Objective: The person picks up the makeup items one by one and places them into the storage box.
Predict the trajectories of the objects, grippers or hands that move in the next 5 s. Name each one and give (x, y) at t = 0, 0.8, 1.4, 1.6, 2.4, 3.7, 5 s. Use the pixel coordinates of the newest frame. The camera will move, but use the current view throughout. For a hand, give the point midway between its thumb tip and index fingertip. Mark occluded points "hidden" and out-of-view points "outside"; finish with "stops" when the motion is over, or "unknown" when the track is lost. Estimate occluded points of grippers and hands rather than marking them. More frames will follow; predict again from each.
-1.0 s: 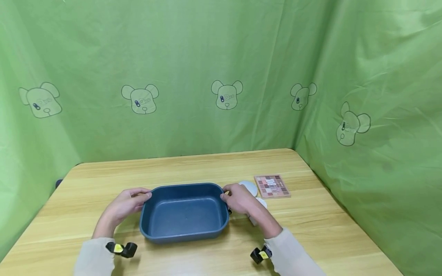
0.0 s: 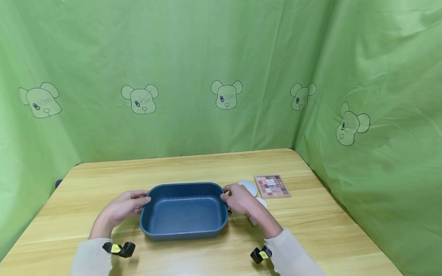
right hand: (231, 194) (232, 194) (232, 193) (231, 193) (254, 177) (280, 176) (280, 185)

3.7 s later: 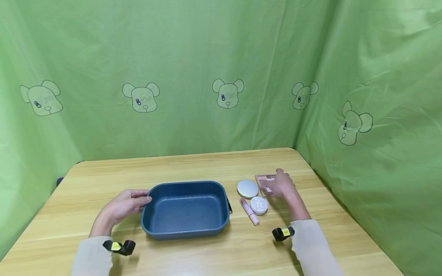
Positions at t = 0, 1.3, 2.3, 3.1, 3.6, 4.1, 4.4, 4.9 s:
right hand: (281, 175) (281, 184) (281, 185) (284, 182) (288, 182) (293, 181) (292, 179) (289, 178)

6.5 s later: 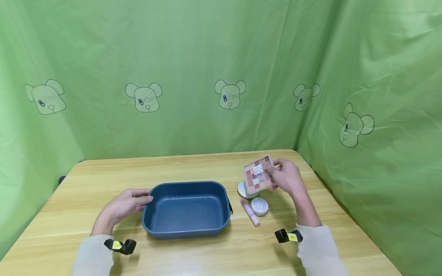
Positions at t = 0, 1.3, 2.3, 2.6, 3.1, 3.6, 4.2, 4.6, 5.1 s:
pink eyeshadow palette: (260, 174) (224, 182) (194, 197) (188, 198) (181, 201) (177, 201) (174, 206) (173, 207) (172, 209)
right hand: (279, 165) (241, 172) (209, 190) (203, 191) (197, 193) (194, 192) (191, 196) (192, 196) (195, 203)

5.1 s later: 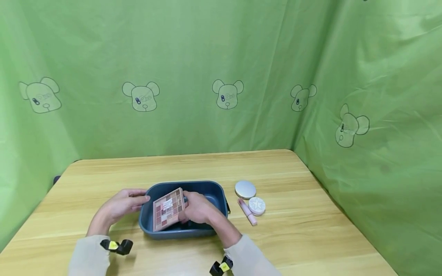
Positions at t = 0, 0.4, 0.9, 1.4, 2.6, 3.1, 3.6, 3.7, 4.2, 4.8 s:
right hand: (192, 203) (193, 204) (194, 206) (195, 208) (191, 210) (192, 204) (198, 193) (201, 189) (223, 178) (243, 175)

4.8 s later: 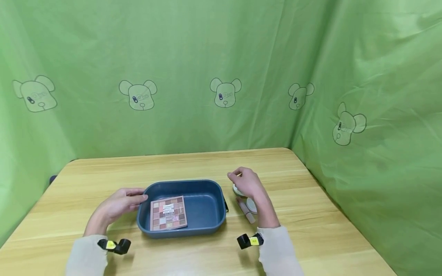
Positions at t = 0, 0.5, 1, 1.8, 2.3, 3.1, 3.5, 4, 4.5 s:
round silver compact: (243, 188) (243, 188) (243, 188) (243, 188) (243, 187) (245, 185) (243, 181) (239, 179) (231, 175)
right hand: (241, 174) (251, 175) (253, 178) (251, 187) (252, 187) (253, 185) (253, 179) (249, 175) (240, 173)

